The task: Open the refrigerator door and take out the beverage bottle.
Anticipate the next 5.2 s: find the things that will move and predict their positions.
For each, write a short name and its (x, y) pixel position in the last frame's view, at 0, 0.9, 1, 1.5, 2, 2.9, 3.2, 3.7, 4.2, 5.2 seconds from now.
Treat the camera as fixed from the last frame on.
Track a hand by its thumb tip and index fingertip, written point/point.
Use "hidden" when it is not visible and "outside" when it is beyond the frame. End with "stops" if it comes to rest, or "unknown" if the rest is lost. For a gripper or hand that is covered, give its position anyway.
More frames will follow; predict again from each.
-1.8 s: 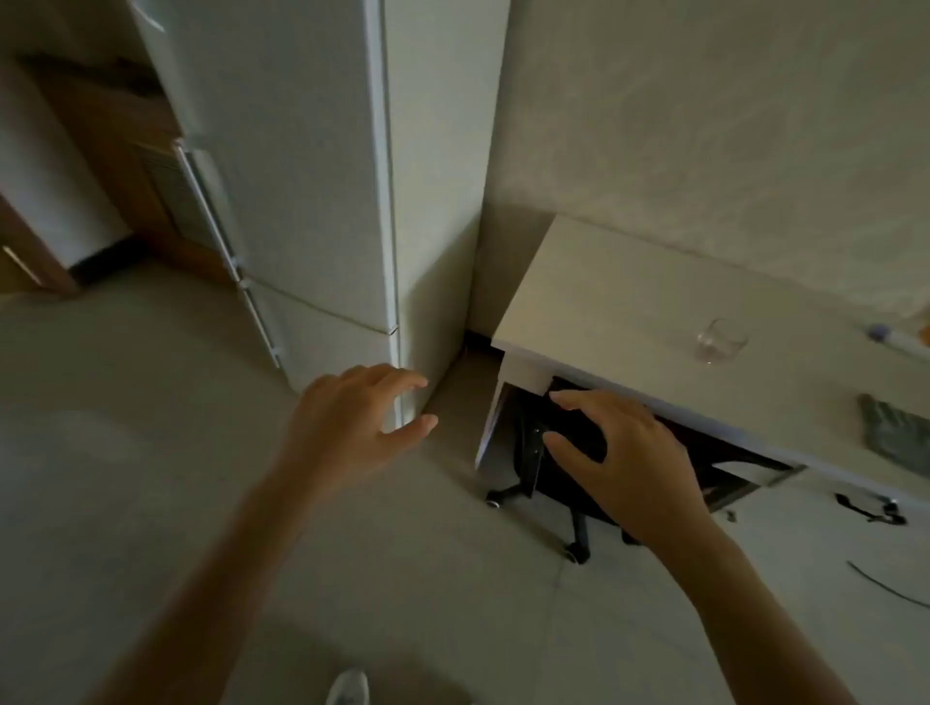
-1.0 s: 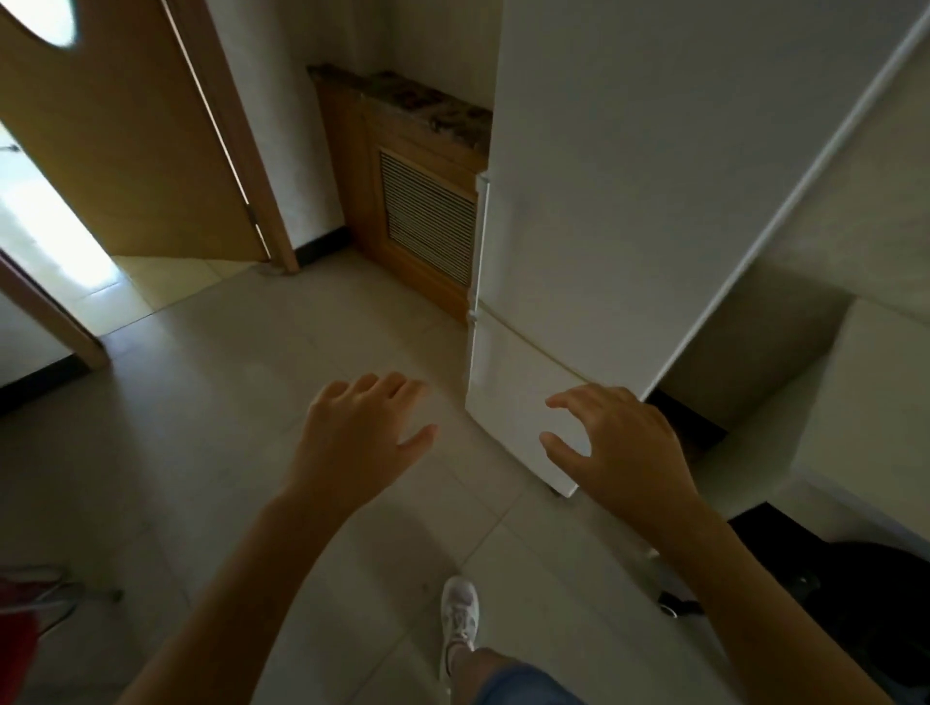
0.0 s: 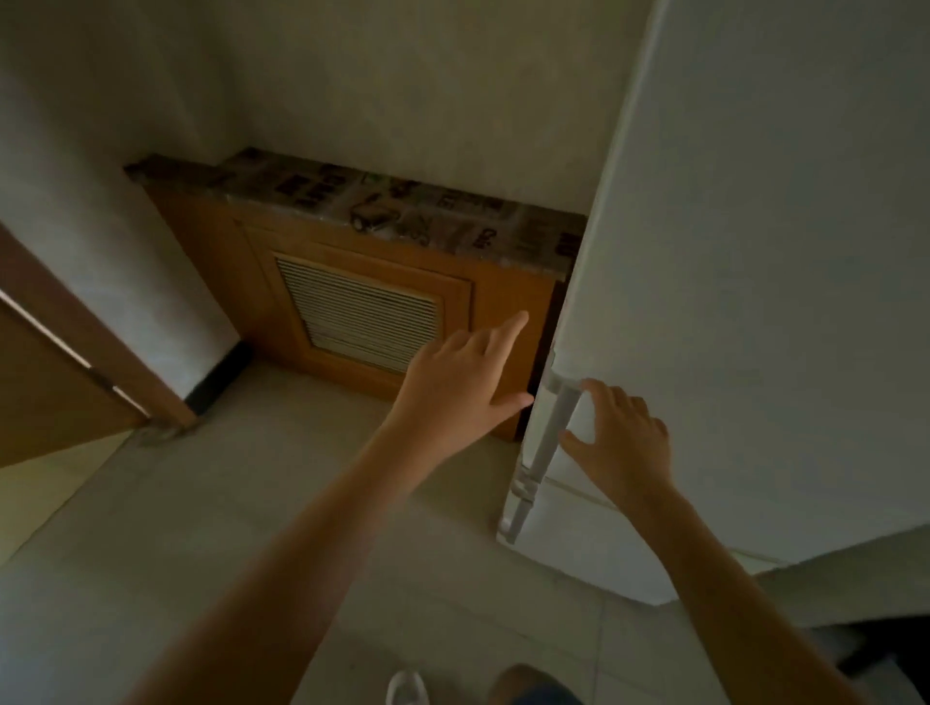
white upper refrigerator door: (770, 262) (883, 289) (877, 304) (907, 357) outside outside outside outside outside outside
clear bottle of dark red drink: hidden hidden hidden hidden (772, 431) outside outside hidden hidden hidden
white bottle cap: hidden hidden hidden hidden (913, 356) outside outside hidden hidden hidden
left hand: (540, 391)/(524, 298) (576, 294)/(577, 215) (572, 296)/(577, 216) (553, 375)/(587, 318) (624, 585)/(677, 569) outside outside unknown
right hand: (566, 426)/(584, 384) (546, 361)/(556, 387) (550, 366)/(556, 388) (545, 449)/(556, 463) (578, 612)/(722, 641) unknown

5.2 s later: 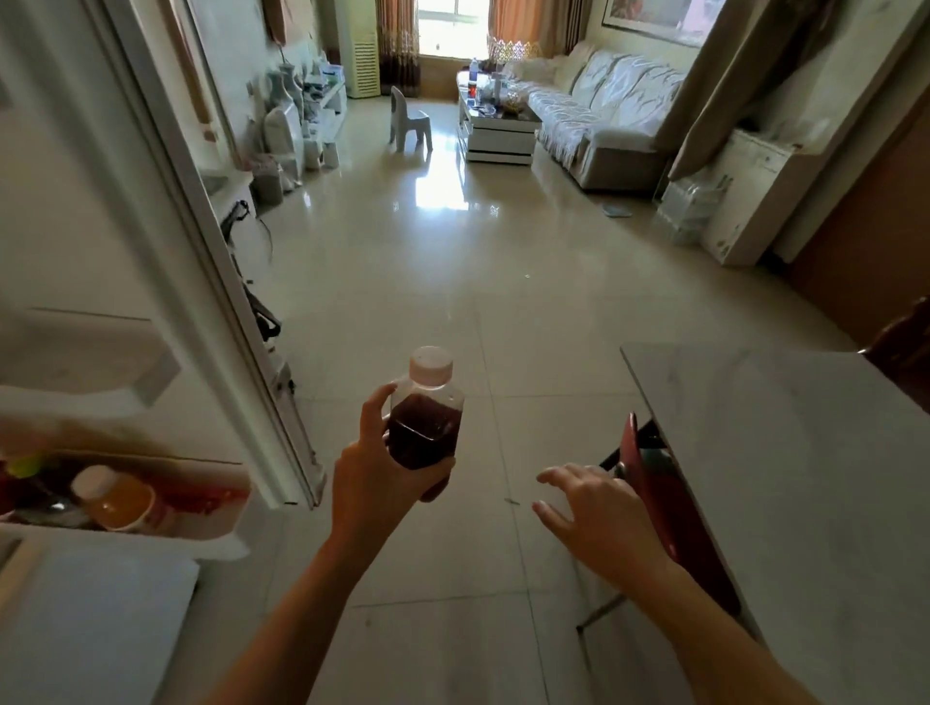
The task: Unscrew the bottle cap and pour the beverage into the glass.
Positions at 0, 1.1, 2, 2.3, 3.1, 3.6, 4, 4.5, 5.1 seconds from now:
clear bottle of dark red drink: (424, 427) (387, 215) (295, 164) (268, 159) (153, 170) (121, 165) stops
white bottle cap: (430, 365) (381, 183) (281, 137) (251, 131) (130, 144) (92, 135) (89, 132) (89, 127) (99, 139)
left hand: (458, 464)/(396, 384) (408, 230)/(368, 198) (319, 165)/(278, 146) (290, 155)/(249, 138) (180, 166)/(130, 154) (144, 163)/(92, 146) (142, 163)/(92, 149) (143, 155)/(92, 137) (148, 162)/(95, 142)
right hand: (531, 499)/(534, 473) (441, 223)/(438, 222) (343, 144)/(339, 148) (309, 138)/(303, 143) (147, 128)/(126, 123) (81, 131)/(84, 132) (87, 130)/(79, 132) (85, 124)/(81, 128) (88, 128)/(91, 139)

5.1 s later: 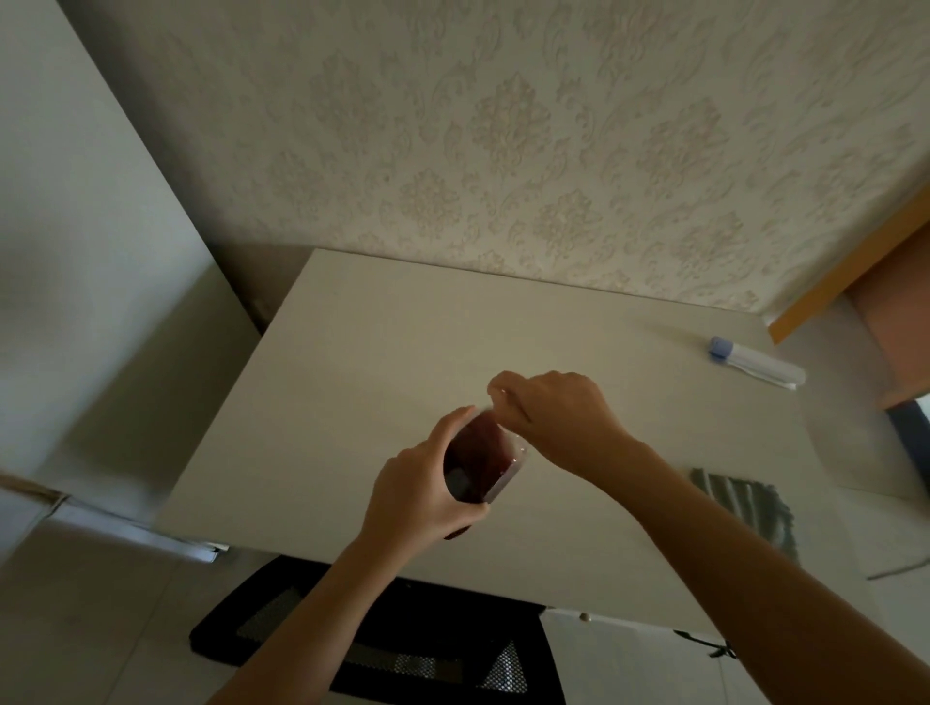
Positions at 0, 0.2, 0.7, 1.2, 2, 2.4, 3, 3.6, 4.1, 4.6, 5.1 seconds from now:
clear bottle of dark red drink: (481, 459) (471, 475) (461, 479) (446, 470) (432, 472) (421, 462) (433, 419) (442, 429) (445, 428) (443, 429) (439, 433)
white bottle cap: (504, 406) (499, 413) (489, 422) (532, 436) hidden hidden (549, 484) stops
small clear drinking glass: (499, 440) (499, 440) (499, 440) (499, 440) (499, 440) (496, 444) (496, 420) (504, 428) stops
left hand: (494, 510)/(477, 406) (485, 521)/(473, 416) (465, 527)/(460, 424) (456, 517)/(440, 427) (444, 516)/(425, 435) (428, 506)/(414, 426) (407, 445)/(442, 375) (416, 441)/(461, 375) (419, 444)/(463, 375) (417, 451)/(457, 375) (441, 473)/(441, 399)
right hand: (497, 386)/(505, 391) (484, 416)/(468, 390) (474, 431)/(475, 400) (520, 445)/(533, 422) (495, 474)/(531, 409) (485, 471)/(498, 415) (496, 449)/(494, 381) (502, 456)/(500, 386) (498, 456)/(500, 388) (495, 456)/(502, 391) (475, 440)/(505, 391)

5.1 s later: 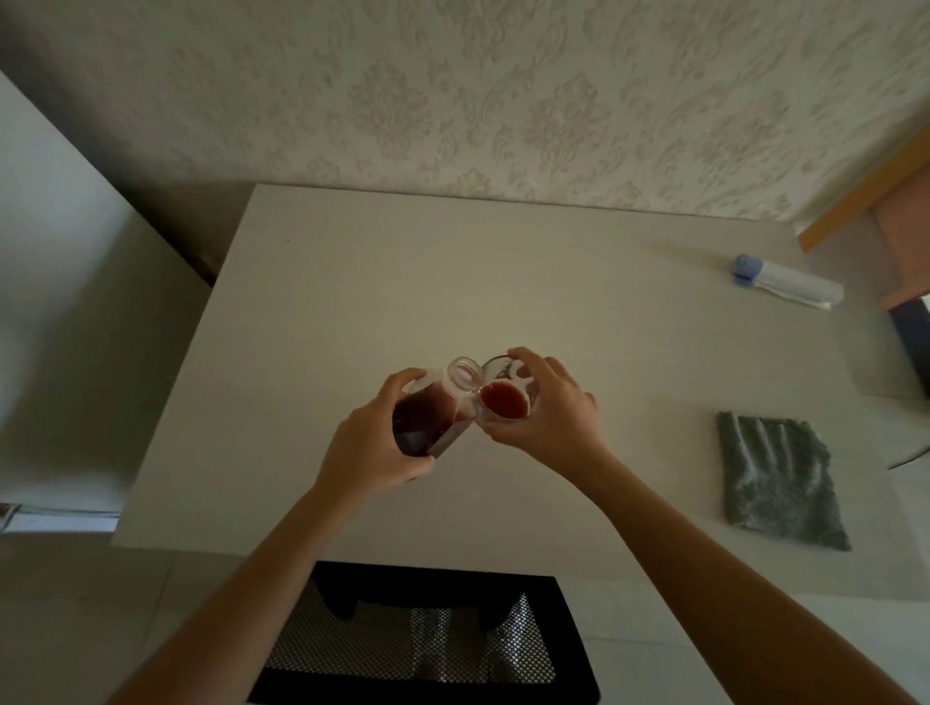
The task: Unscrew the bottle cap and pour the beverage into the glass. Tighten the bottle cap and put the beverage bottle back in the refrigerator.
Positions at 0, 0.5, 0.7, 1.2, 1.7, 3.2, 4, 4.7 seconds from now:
clear bottle of dark red drink: (430, 413) (432, 422) (428, 422) (428, 422) (425, 422) (424, 451) (402, 452) (369, 446)
white bottle cap: (562, 449) (562, 449) (562, 449) (562, 449) (570, 436) (444, 398) hidden hidden
small clear drinking glass: (506, 390) (516, 412) (517, 410) (517, 419) stops
left hand: (438, 460)/(428, 372) (445, 455)/(418, 391) (444, 456)/(416, 392) (445, 456)/(412, 388) (442, 460)/(407, 394) (440, 498)/(421, 396) (430, 489)/(398, 374) (405, 488)/(352, 373)
right hand: (476, 419)/(506, 353) (494, 440)/(521, 382) (493, 433)/(523, 378) (547, 472)/(566, 404) (567, 443)/(565, 419) (399, 407)/(467, 385) (367, 351)/(402, 352) (331, 340)/(332, 306)

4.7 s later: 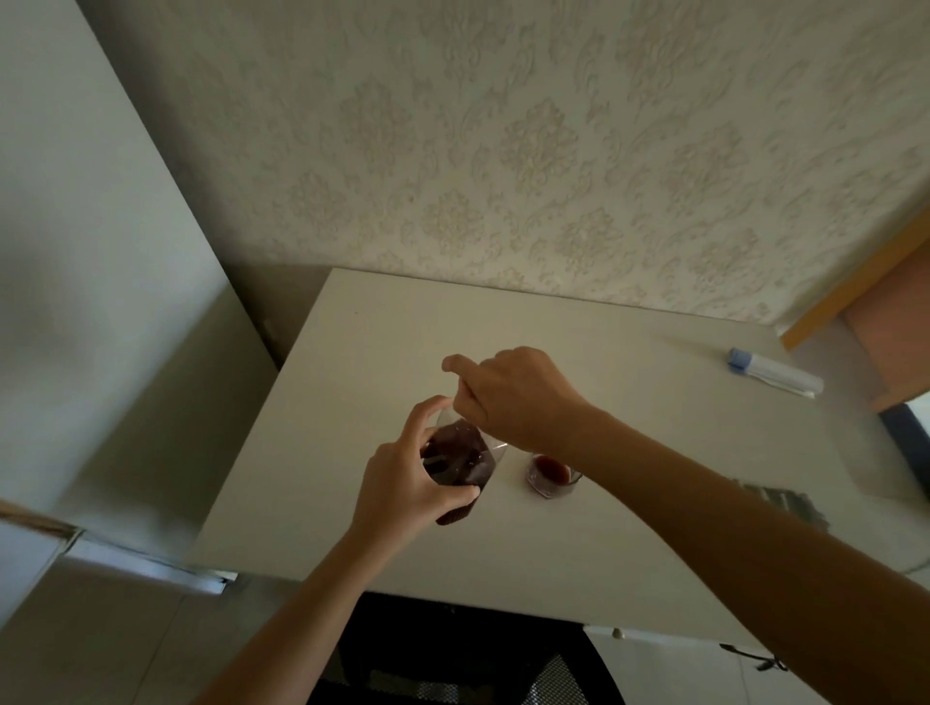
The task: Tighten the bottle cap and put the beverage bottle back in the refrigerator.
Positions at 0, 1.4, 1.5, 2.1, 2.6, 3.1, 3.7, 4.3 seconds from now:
clear bottle of dark red drink: (462, 459) outside outside hidden hidden hidden hidden outside
right hand: (454, 374)/(445, 354) outside outside unknown

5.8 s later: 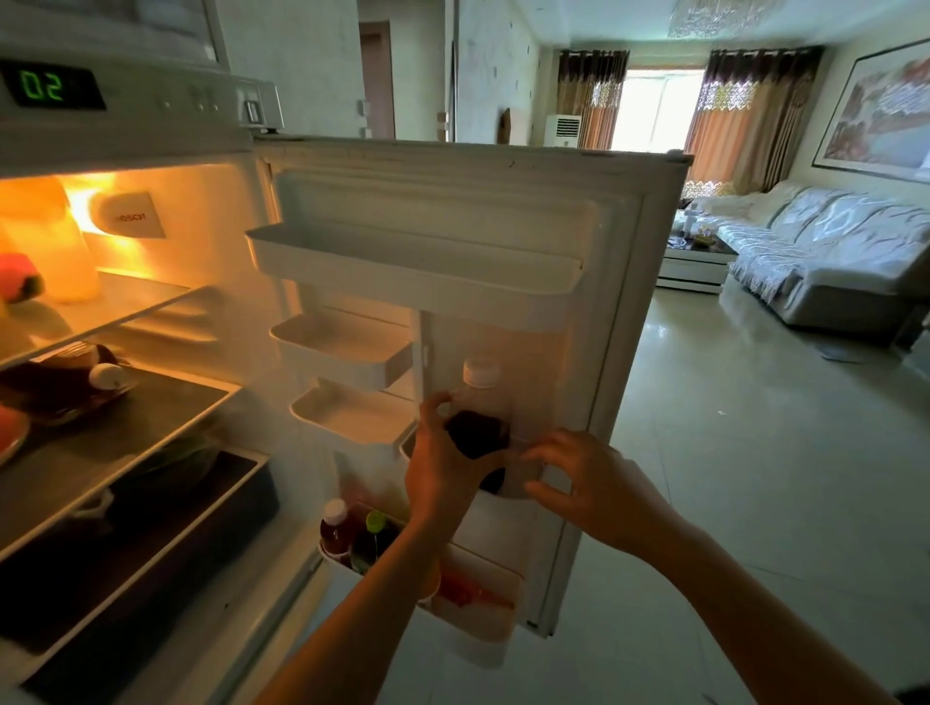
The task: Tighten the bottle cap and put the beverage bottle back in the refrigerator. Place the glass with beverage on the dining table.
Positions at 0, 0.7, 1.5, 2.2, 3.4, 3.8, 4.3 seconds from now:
white upper refrigerator door: (465, 363) (465, 363) (399, 435) (219, 437) (180, 420) stops
clear bottle of dark red drink: (477, 433) (483, 433) (283, 582) hidden hidden hidden hidden
white bottle cap: (481, 372) (479, 376) (270, 475) hidden hidden hidden hidden
left hand: (523, 453)/(455, 397) (526, 467)/(458, 393) (503, 504)/(395, 424) outside (42, 563)/outside (432, 552)/(433, 548) (567, 457)/(562, 452)
right hand: (524, 479)/(517, 452) (575, 475)/(618, 392) (470, 583)/(467, 554) outside (221, 632)/(218, 615) (525, 571)/(512, 541) (675, 451)/(654, 445)

